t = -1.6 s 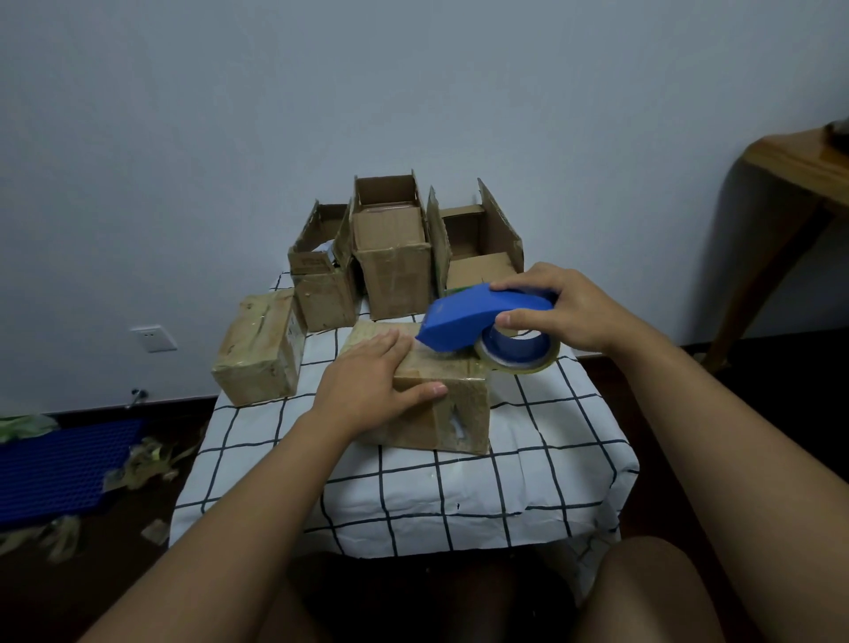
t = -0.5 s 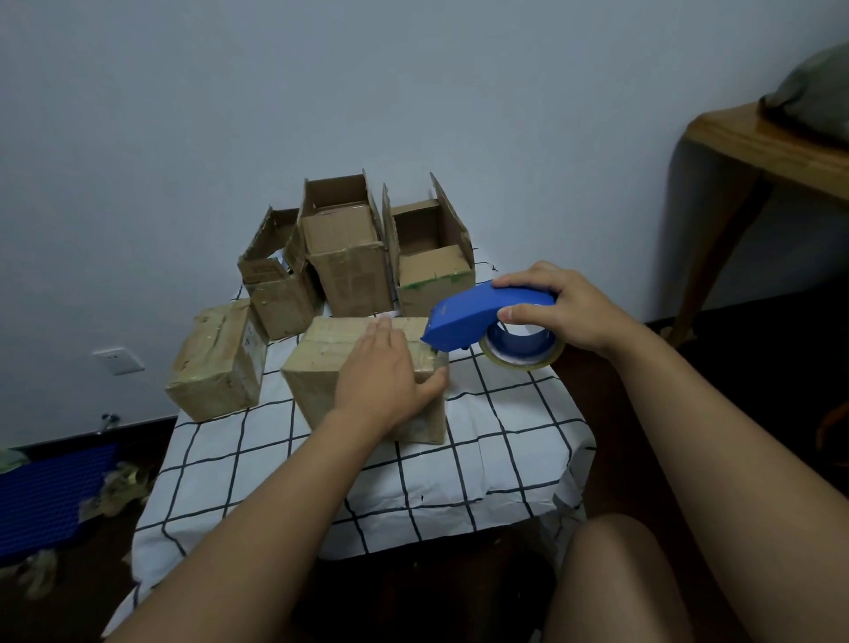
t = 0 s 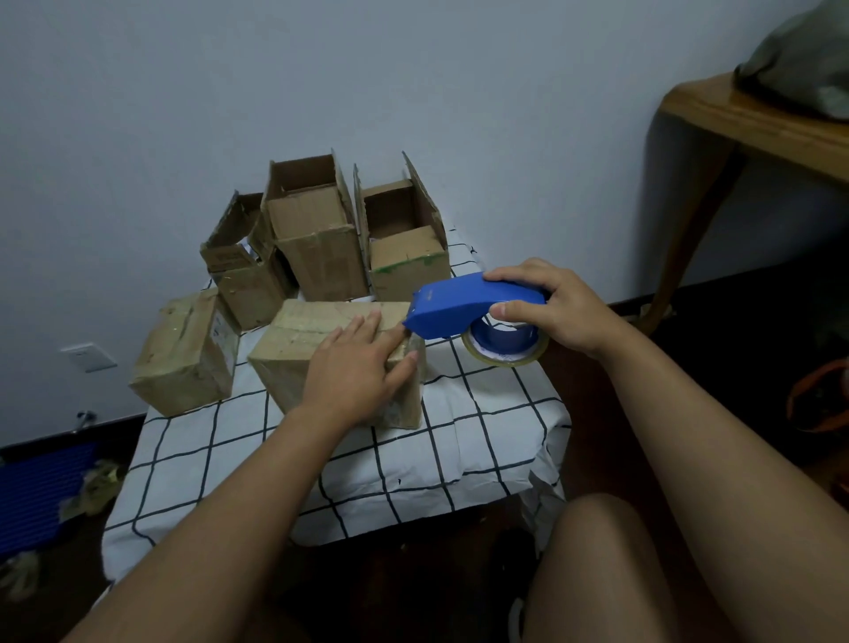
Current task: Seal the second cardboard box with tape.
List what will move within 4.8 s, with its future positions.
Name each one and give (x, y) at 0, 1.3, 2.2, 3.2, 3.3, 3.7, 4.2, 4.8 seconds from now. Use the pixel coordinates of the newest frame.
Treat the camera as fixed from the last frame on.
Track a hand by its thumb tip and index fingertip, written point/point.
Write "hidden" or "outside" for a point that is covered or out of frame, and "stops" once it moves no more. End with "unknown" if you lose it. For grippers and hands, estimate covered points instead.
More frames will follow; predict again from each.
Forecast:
blue tape dispenser with tape roll: (476, 312) (468, 320) (477, 312) (488, 283) (487, 276) (468, 274) (442, 305) (406, 367)
closed cardboard box: (341, 362) (342, 362) (340, 360) (341, 347) (343, 344) (365, 363) (344, 390) (247, 412)
left hand: (413, 352)/(403, 318) (429, 364)/(415, 315) (429, 337)/(395, 327) (395, 349)/(396, 327) (379, 353)/(385, 338) (384, 382)/(381, 344) (360, 413)/(359, 368) (258, 442)/(278, 382)
right hand: (493, 310)/(481, 280) (448, 315)/(444, 296) (467, 309)/(478, 279) (486, 287)/(512, 258) (488, 281)/(514, 252) (469, 280)/(497, 248) (439, 309)/(470, 277) (399, 381)/(426, 355)

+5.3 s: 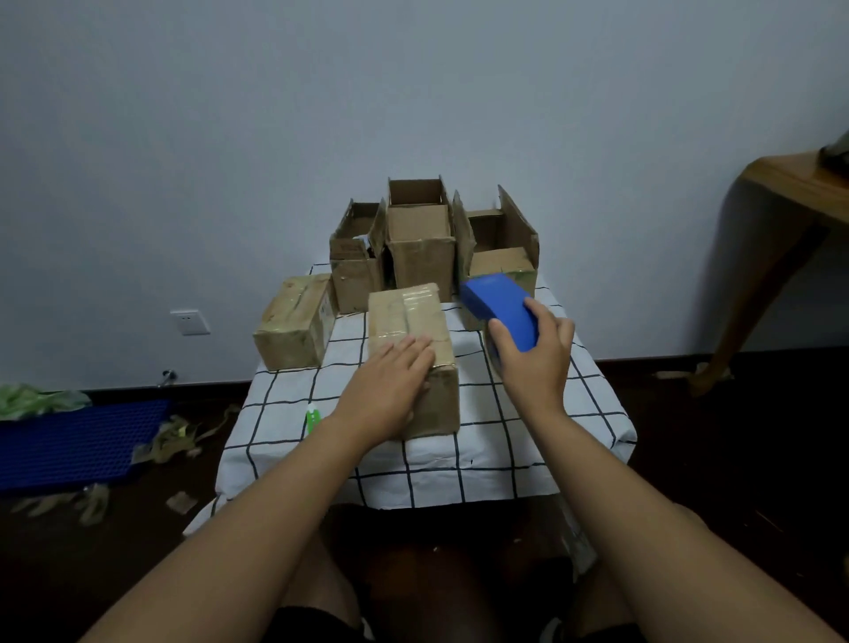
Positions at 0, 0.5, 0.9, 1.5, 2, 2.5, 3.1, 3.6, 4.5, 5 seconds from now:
blue tape dispenser with tape roll: (500, 313) (454, 294) (453, 296) (485, 286) (488, 293) (469, 309) (461, 310) (495, 317) (516, 337) (528, 341)
closed cardboard box: (413, 358) (432, 360) stops
left hand: (425, 377)/(432, 340) (442, 370)/(437, 345) (436, 377)/(435, 342) (391, 272)/(421, 316) (418, 321)/(428, 320) (408, 310)/(406, 309) (397, 316)/(399, 316) (381, 307)/(379, 316) (377, 332)/(380, 352) (377, 343)/(380, 356)
right hand: (495, 321)/(522, 300) (456, 302)/(474, 271) (457, 301)/(472, 270) (513, 289)/(508, 260) (520, 296)/(510, 267) (480, 335)/(483, 266) (468, 337)/(460, 278) (492, 334)/(487, 281) (514, 350)/(501, 300) (522, 357)/(512, 302)

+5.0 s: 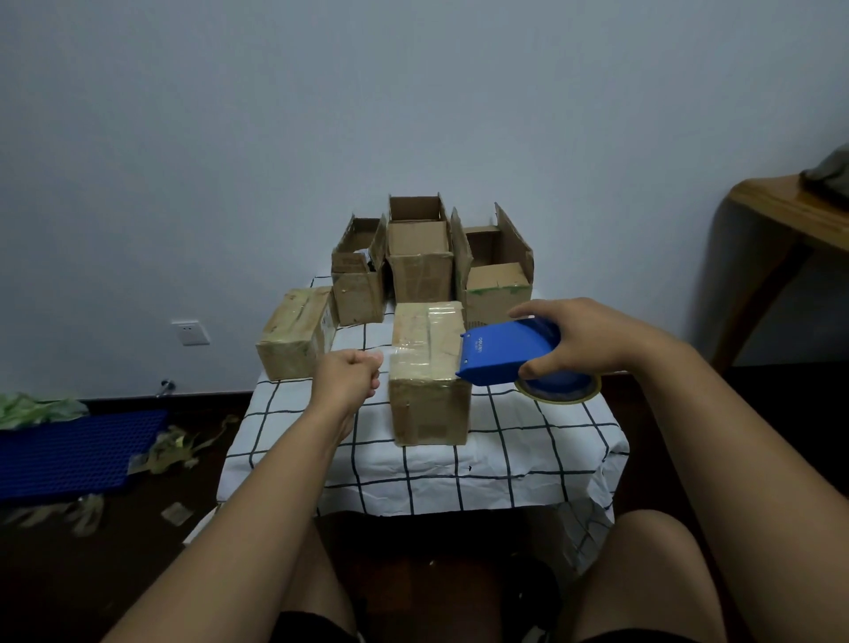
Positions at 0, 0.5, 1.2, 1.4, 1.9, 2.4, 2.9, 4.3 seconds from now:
blue tape dispenser with tape roll: (523, 353) (530, 352) (530, 356) (531, 354) (527, 362) (522, 368) (533, 373) (537, 377)
left hand: (377, 353)/(380, 366) (385, 369)/(389, 381) (386, 375)/(388, 390) (387, 372)/(389, 389) (389, 379)/(391, 388) (426, 389)/(439, 370) (454, 403)/(462, 368) (455, 397)/(461, 368)
right hand: (517, 368)/(508, 316) (523, 361)/(506, 314) (519, 362)/(503, 319) (519, 360)/(504, 317) (517, 370)/(502, 327) (514, 378)/(497, 336) (526, 391)/(515, 342) (542, 395)/(518, 345)

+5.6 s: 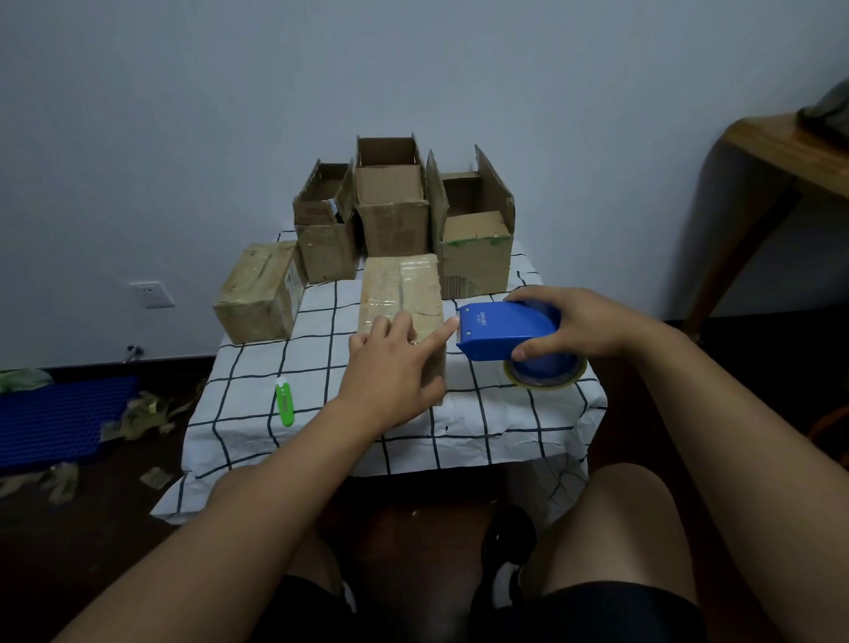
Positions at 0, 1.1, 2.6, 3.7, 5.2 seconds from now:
blue tape dispenser with tape roll: (517, 335) (507, 377) (422, 253) (426, 254) (467, 246)
left hand: (443, 373)/(451, 310) (427, 374)/(425, 331) (416, 351)/(419, 335) (371, 349)/(374, 336) (452, 343)/(407, 342)
right hand: (511, 350)/(502, 301) (512, 389)/(505, 356) (412, 259)/(433, 223) (417, 259)/(433, 223) (463, 250)/(485, 221)

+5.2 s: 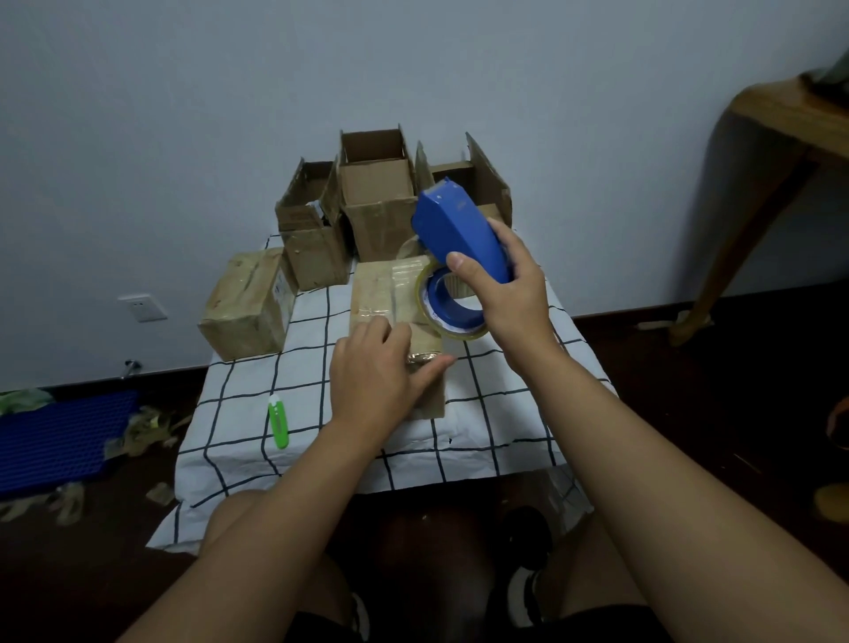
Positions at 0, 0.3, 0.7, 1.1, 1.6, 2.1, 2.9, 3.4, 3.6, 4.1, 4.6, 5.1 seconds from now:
blue tape dispenser with tape roll: (459, 249) (441, 250) (438, 255) (431, 256) (425, 255) (419, 258) (379, 261) stops
left hand: (450, 355)/(401, 357) (449, 359)/(398, 361) (420, 353)/(393, 363) (421, 364)/(390, 363) (396, 355)/(388, 359) (400, 365)/(389, 358) (375, 357)/(371, 352) (364, 366)/(366, 344) (345, 372)/(317, 365) (368, 396)/(351, 365) (353, 377)/(351, 364) (354, 368)/(345, 351)
right hand: (454, 255)/(477, 221) (434, 258)/(459, 221) (427, 262)/(454, 226) (420, 267)/(450, 229) (414, 268)/(443, 229) (407, 269)/(437, 227) (364, 268)/(396, 233) (367, 270)/(399, 234) stops

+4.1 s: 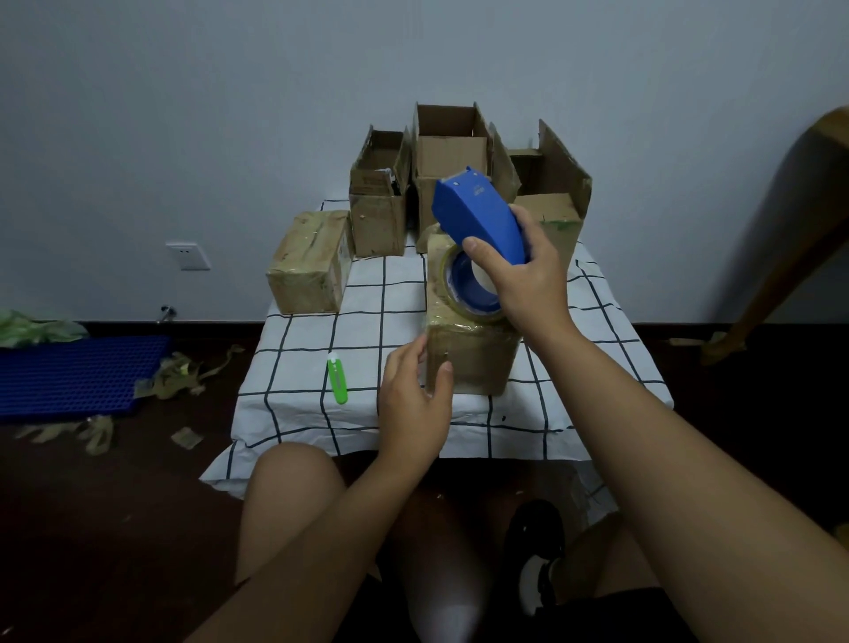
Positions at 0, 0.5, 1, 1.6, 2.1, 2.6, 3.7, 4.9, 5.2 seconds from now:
blue tape dispenser with tape roll: (479, 232) (475, 233) (477, 234) (511, 219) (569, 218) (590, 220) (595, 211) (544, 278) (544, 293)
left hand: (443, 362)/(428, 331) (430, 342)/(427, 330) (432, 333)/(422, 316) (483, 336)/(467, 303) (509, 333)/(489, 316) (535, 326)/(489, 311) (469, 332)/(481, 301) (459, 289)/(467, 282) (457, 313)/(459, 303)
right hand: (469, 237)/(494, 208) (466, 240)/(493, 209) (468, 240)/(495, 209) (501, 222)/(529, 200) (561, 219)/(589, 195) (585, 220)/(611, 201) (592, 213)/(614, 187) (546, 303)/(543, 227) (541, 327)/(548, 236)

